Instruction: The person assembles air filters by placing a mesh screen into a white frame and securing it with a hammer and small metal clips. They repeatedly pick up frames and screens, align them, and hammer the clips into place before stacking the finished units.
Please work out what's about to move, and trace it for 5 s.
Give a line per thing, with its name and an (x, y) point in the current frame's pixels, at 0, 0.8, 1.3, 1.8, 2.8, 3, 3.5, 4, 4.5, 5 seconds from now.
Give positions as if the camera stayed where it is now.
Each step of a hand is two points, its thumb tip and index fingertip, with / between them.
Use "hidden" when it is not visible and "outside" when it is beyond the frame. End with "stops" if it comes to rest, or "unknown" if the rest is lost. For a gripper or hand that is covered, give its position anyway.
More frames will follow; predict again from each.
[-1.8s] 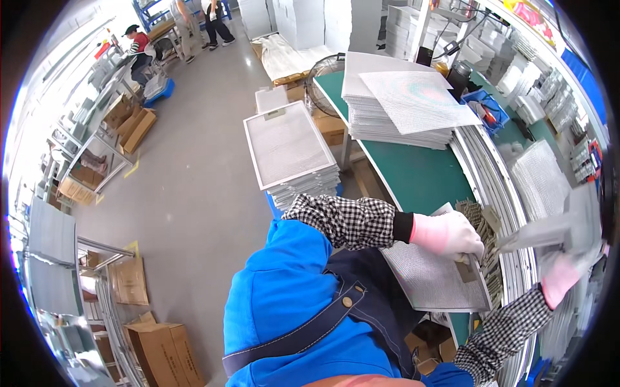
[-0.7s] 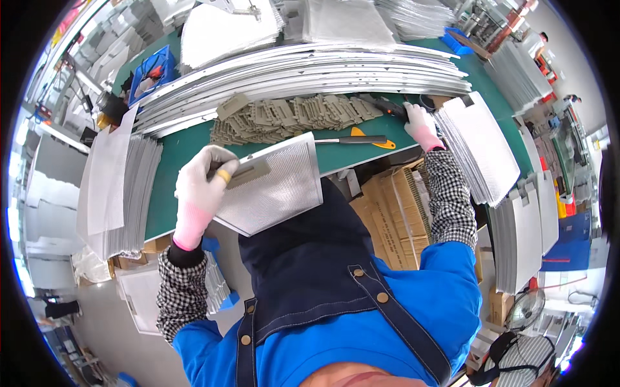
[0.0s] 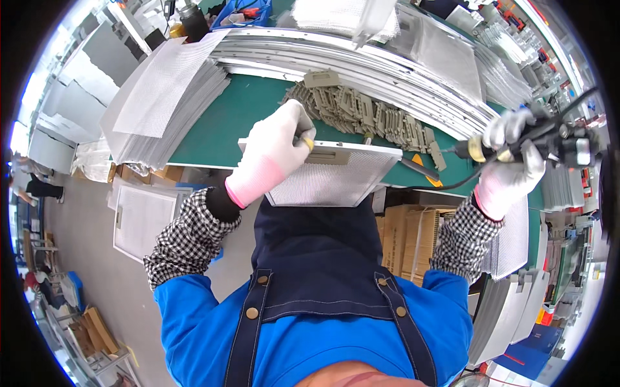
aluminium-framed mesh filter: (325, 174) (312, 179) (307, 179) (311, 179) (316, 183) (319, 186) (319, 187) (322, 187) (316, 190) (318, 190)
black corded electric screwdriver: (528, 148) (420, 41) (345, 76) (264, 46) (259, 65) (243, 73) (237, 81) (279, 70) (307, 68) (489, 148)
left hand: (306, 131)/(300, 128) (310, 145)/(302, 136) (305, 149)/(297, 140) (310, 154)/(300, 144) (317, 171)/(301, 161) (314, 172)/(304, 165) (316, 177)/(308, 169) (313, 177)/(315, 168) (314, 177)/(315, 166) (277, 202)/(272, 189)
right hand: (522, 145)/(520, 103) (365, 81)/(347, 36) (370, 115)/(295, 66) (252, 73)/(230, 66) (232, 118)/(224, 98) (219, 133)/(215, 109) (214, 152)/(201, 128) (246, 159)/(214, 107) (291, 101)/(278, 101) (529, 129)/(507, 112)

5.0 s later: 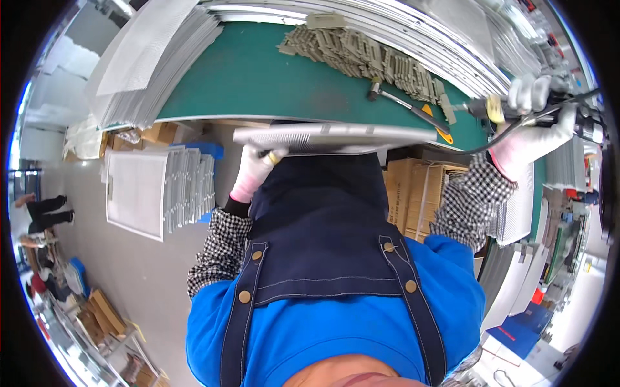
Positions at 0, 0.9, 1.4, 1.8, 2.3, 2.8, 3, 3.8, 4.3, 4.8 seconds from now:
aluminium-framed mesh filter: (331, 138) (307, 149) (311, 140) (307, 134) (316, 128) (308, 129) (310, 123) (297, 124) (296, 126) (266, 161)
black corded electric screwdriver: (528, 114) (476, 127) stops
yellow plastic scraper: (437, 124) (437, 124) (437, 124) (437, 124) (436, 121) (417, 88) (314, 82) (286, 81) (269, 81) (394, 51)
left hand: (286, 150)/(280, 136) (271, 154)/(274, 141) (260, 141)/(261, 122) (238, 134)/(241, 104) (251, 107)/(231, 80) (243, 132)/(224, 96) (243, 129)/(226, 97) (246, 130)/(230, 102) (237, 124)/(225, 105) (171, 104)/(179, 100)
right hand: (565, 108)/(546, 84) (428, 113)/(434, 112) (436, 108)/(439, 101) (447, 133)/(449, 128) (436, 138)/(442, 129) (429, 107)/(430, 97) (340, 89)/(341, 82) (287, 93)/(287, 93) (299, 100)/(298, 99) (425, 69)/(419, 56)

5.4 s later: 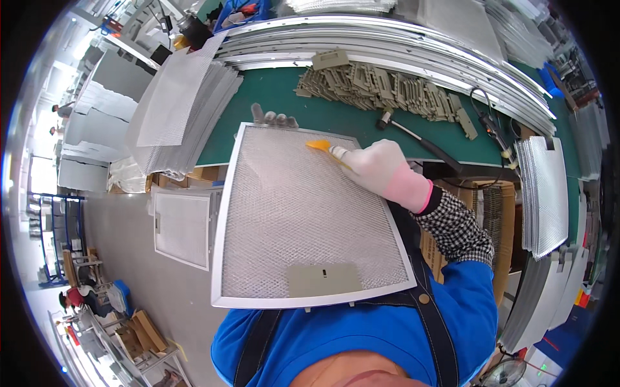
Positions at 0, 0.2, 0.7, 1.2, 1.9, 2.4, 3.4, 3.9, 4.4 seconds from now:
aluminium-framed mesh filter: (305, 218) (314, 222) (331, 219) (302, 215) (304, 193) (322, 175) (331, 156) (328, 173) (328, 178)
yellow plastic scraper: (324, 147) (285, 140) (307, 132) (385, 146) (445, 133) stops
left hand: (248, 123)/(261, 117) (236, 127)/(255, 121) (248, 119)/(279, 124) (248, 111)/(273, 115) (227, 127)/(243, 129) (239, 134)/(257, 134) (256, 137)/(260, 128) (263, 176)/(257, 142) (250, 164)/(260, 149)
right hand: (346, 160)/(342, 153) (311, 155)/(300, 142) (339, 144)/(331, 135) (407, 162)/(399, 148) (458, 149)/(452, 128) (371, 146)/(366, 138) (490, 128)/(492, 119) (477, 125)/(480, 123) (502, 112)/(501, 113)

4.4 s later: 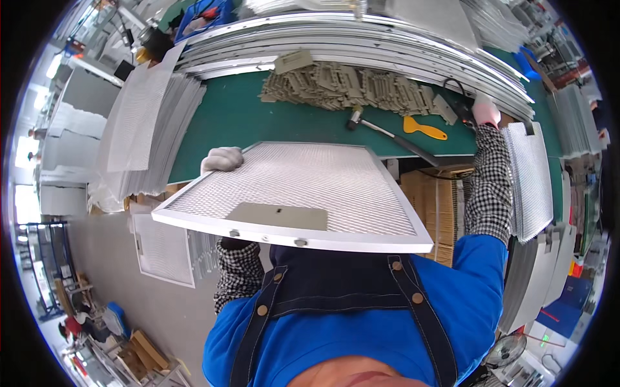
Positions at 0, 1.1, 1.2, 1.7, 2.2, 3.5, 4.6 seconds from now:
aluminium-framed mesh filter: (300, 192) (311, 207) (313, 202) (296, 224) (297, 224) (306, 217) (310, 228)
small thin metal pick: hidden (385, 154) (386, 137) (310, 140) (313, 149) (364, 148) (365, 150)
left hand: (219, 187)/(228, 169) (244, 208)/(246, 204) (250, 212)/(249, 205) (241, 226)/(245, 213) (247, 225)/(246, 215) (238, 205)/(241, 202) (251, 238)/(248, 226)
right hand: (476, 99)/(475, 99) (390, 150)/(386, 148) (390, 130)/(386, 133) (329, 142)/(316, 136) (322, 147)/(318, 146) (374, 144)/(369, 145) (378, 149)/(372, 149)

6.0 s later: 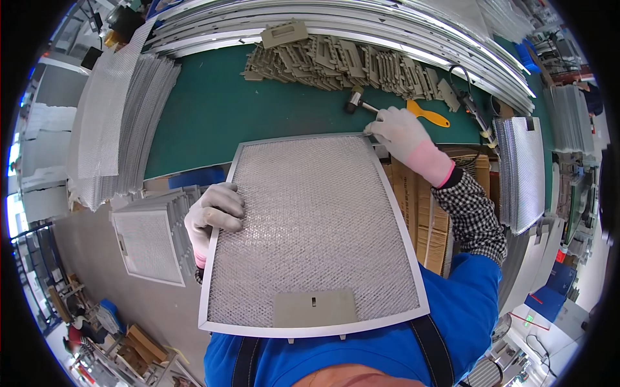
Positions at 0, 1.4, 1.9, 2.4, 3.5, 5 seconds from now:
aluminium-framed mesh filter: (310, 232) (315, 224) (319, 224) (317, 225) (321, 223) (302, 92)
small thin metal pick: (365, 134) (316, 131) (322, 134) (316, 125) (271, 127) hidden
left hand: (242, 248)/(237, 230) (245, 228)/(239, 216) (248, 231)/(240, 217) (248, 230)/(238, 218) (250, 236)/(242, 218) (211, 142)/(221, 140)
right hand: (379, 131)/(372, 132) (332, 123)/(323, 125) (334, 130)/(326, 129) (327, 122)/(319, 122) (284, 123)/(277, 125) (477, 98)/(476, 89)

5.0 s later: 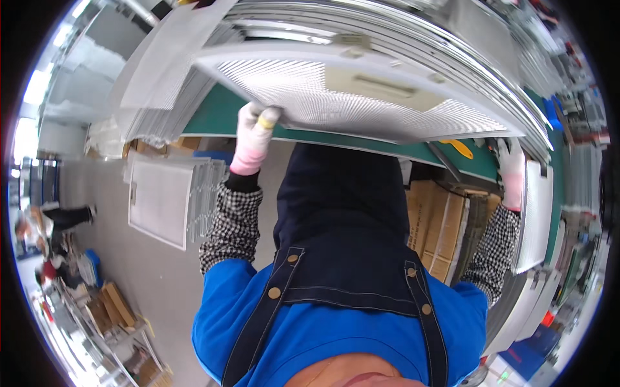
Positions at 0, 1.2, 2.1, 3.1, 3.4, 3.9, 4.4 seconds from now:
aluminium-framed mesh filter: (354, 97) (127, 218) (150, 207) (150, 207) (148, 207) (147, 190) (254, 136)
left hand: (273, 109)/(278, 113) (122, 263)/(122, 261) (75, 197)/(71, 192) (163, 256)/(159, 243) (171, 245)/(168, 237) (134, 181)/(132, 142) (284, 100)/(329, 78)
right hand: (500, 138)/(501, 130) (498, 75)/(509, 81) (549, 88)/(544, 82) (531, 88)/(540, 91) (535, 75)/(542, 68) (424, 91)/(418, 62) (437, 140)/(436, 131)

